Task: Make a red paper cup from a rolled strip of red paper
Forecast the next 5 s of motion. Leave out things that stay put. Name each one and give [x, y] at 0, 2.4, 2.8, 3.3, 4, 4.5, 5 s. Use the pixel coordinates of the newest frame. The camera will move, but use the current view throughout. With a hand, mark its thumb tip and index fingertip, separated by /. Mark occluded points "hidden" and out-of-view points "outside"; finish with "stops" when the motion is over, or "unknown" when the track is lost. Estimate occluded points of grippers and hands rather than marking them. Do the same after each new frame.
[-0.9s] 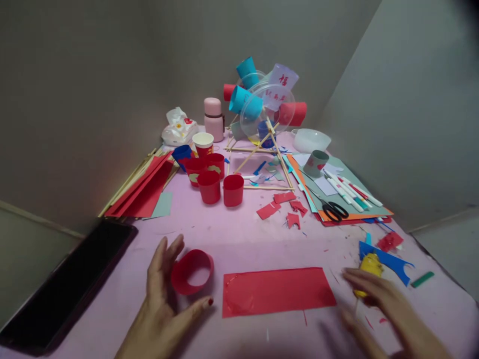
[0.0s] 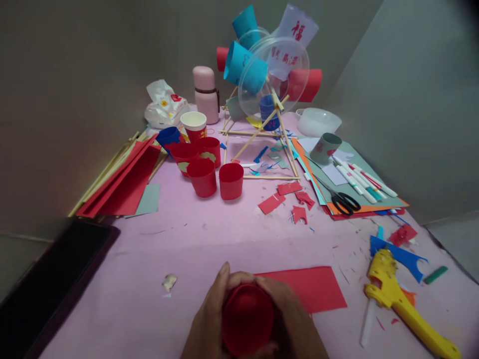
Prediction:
rolled red paper tube: [248, 319] [239, 325] stops
left hand: [269, 338]/[227, 262] outside/[142, 285] outside/[146, 284] outside/[148, 287] [166, 348]/[151, 279] [160, 347]/[153, 288] [161, 349]/[150, 289]
right hand: [263, 337]/[260, 283] [269, 305]/[251, 274] [237, 316]/[213, 278] [235, 327]/[212, 277] [236, 328]/[209, 280] [240, 324]/[208, 277] [235, 325]/[209, 277]

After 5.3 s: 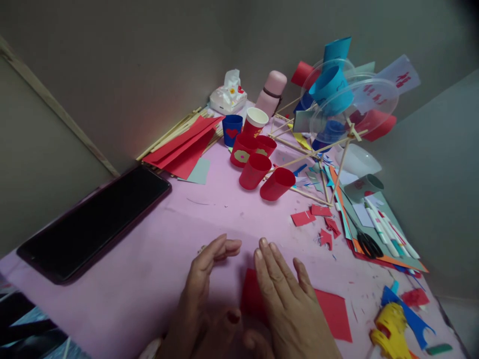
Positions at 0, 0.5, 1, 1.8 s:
left hand: [234, 302]/[225, 245] [227, 304]/[218, 247] [217, 259]/[220, 234] [205, 268]/[193, 229]
right hand: [252, 314]/[255, 257] [248, 313]/[254, 264] [338, 309]/[351, 260] [316, 323]/[341, 290]

